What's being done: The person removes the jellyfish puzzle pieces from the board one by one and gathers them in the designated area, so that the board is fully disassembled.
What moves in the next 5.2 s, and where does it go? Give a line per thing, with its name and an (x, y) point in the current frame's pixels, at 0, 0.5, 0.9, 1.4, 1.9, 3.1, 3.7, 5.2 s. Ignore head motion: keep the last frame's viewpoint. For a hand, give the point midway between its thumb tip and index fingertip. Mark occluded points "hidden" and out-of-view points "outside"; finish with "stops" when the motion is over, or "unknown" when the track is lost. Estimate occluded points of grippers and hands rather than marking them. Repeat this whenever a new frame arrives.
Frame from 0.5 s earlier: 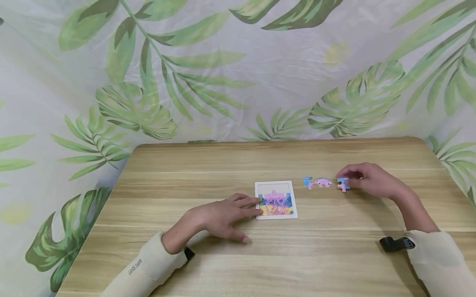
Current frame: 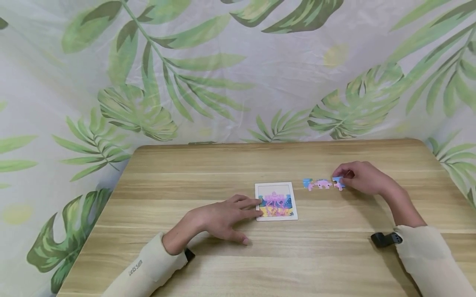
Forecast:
right hand: (326, 179) (326, 179) (326, 179) (326, 179) (303, 177) (256, 196) stops

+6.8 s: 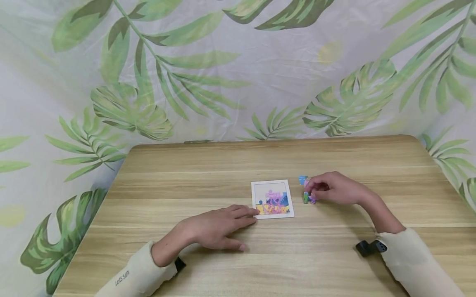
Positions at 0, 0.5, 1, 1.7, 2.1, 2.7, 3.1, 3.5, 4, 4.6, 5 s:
right hand: (299, 195) (299, 191) (297, 188) (298, 190) (298, 189) (298, 190) (289, 190) (276, 189) (264, 191) (262, 195) (261, 196)

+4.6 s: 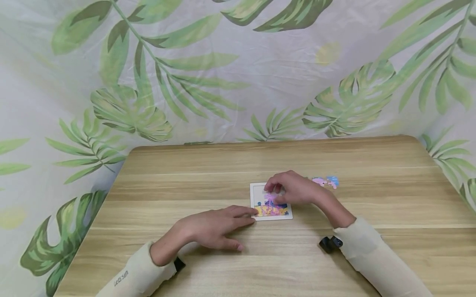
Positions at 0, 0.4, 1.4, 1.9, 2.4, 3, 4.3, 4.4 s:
pink and purple center puzzle piece: (271, 200) (271, 200) (270, 200) (270, 199) (271, 197) (271, 198) (305, 192) (309, 192)
right hand: (261, 196) (261, 197) (261, 198) (260, 198) (260, 194) (260, 194) (295, 188) (298, 188)

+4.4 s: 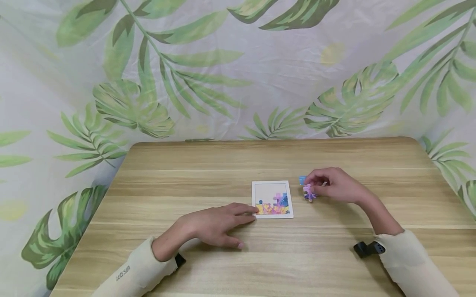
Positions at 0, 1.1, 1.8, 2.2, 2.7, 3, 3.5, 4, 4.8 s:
pink and purple center puzzle piece: (309, 191) (323, 192) (322, 193) stops
right hand: (299, 187) (312, 188) (311, 188) (311, 188) (311, 188) (312, 187) (301, 185) (272, 189) (268, 195)

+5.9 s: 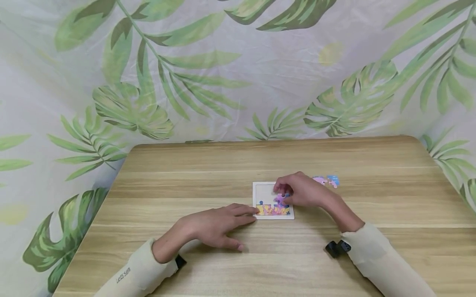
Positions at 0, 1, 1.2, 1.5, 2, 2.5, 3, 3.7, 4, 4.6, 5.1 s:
pink and dark blue edge puzzle piece: (283, 200) (284, 198) (285, 196) (291, 195) (303, 193) (319, 192) (337, 192) stops
right hand: (270, 198) (271, 198) (272, 197) (278, 196) (292, 191) (307, 188) (325, 190) stops

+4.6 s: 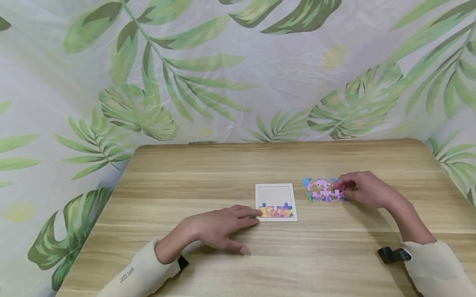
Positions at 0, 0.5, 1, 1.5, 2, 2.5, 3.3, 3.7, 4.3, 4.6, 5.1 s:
right hand: (327, 192) (327, 192) (327, 192) (319, 189) (295, 190) (276, 196) (256, 208) stops

